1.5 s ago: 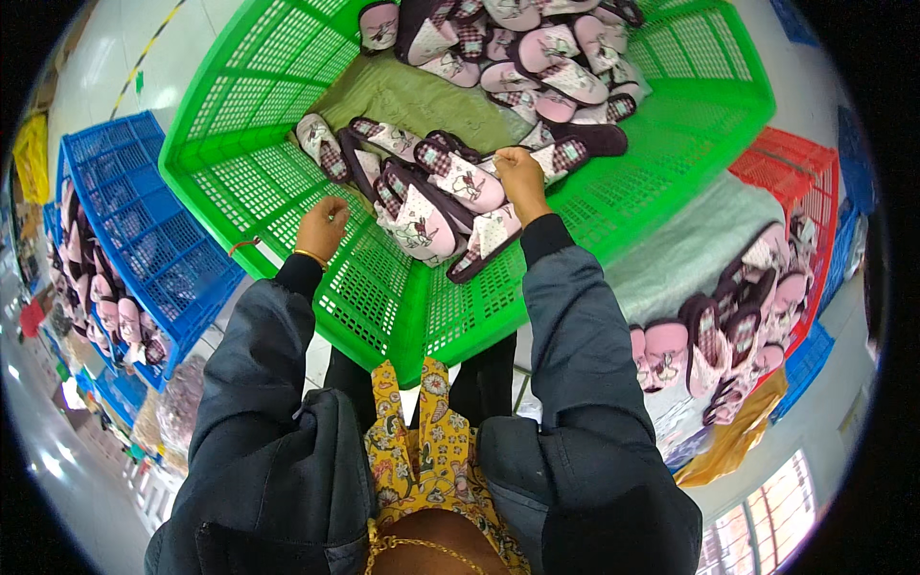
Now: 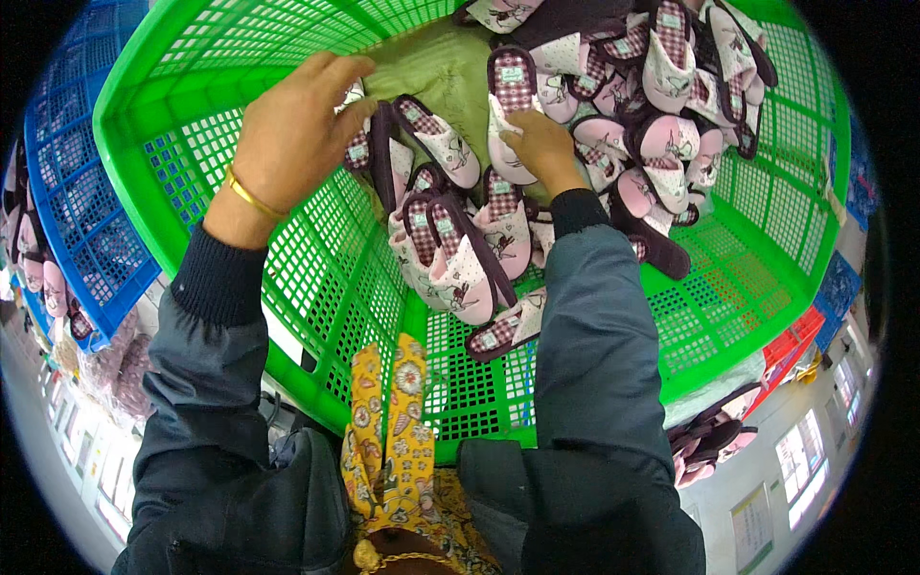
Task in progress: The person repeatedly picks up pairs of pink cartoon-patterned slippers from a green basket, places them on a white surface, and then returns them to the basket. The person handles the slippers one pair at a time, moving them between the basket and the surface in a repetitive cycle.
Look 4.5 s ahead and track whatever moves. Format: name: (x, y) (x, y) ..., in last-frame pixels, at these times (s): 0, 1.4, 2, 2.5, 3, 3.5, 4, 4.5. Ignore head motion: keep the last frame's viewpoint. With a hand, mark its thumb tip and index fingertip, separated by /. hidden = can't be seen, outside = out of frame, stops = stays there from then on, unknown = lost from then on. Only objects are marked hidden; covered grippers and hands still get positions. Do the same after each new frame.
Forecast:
pink cartoon slipper with plaid insole: (513, 112) (484, 86) (484, 86) (484, 86) (484, 97) (706, 241) (708, 261) (732, 271)
pink cartoon slipper with plaid insole: (503, 223) (506, 202) (540, 96) (535, 91) (537, 101) (678, 250) (703, 265) (712, 264)
pink cartoon slipper with dark purple sole: (482, 256) (482, 256) (482, 256) (482, 256) (482, 256) (482, 256) (469, 215) (479, 139)
left hand: (363, 104)/(363, 73) (362, 116)/(367, 78) (364, 123)/(372, 81) (372, 153)/(389, 106) (373, 154)/(388, 110) (428, 193)/(442, 169) (493, 186)/(482, 165) (492, 148)/(485, 126)
right hand: (507, 134)/(510, 119) (524, 192)/(531, 173) (541, 124)/(543, 109) (516, 111)/(504, 92) (517, 128)/(512, 118) (652, 256)/(662, 246) (692, 255)/(706, 241) (694, 264)/(708, 251)

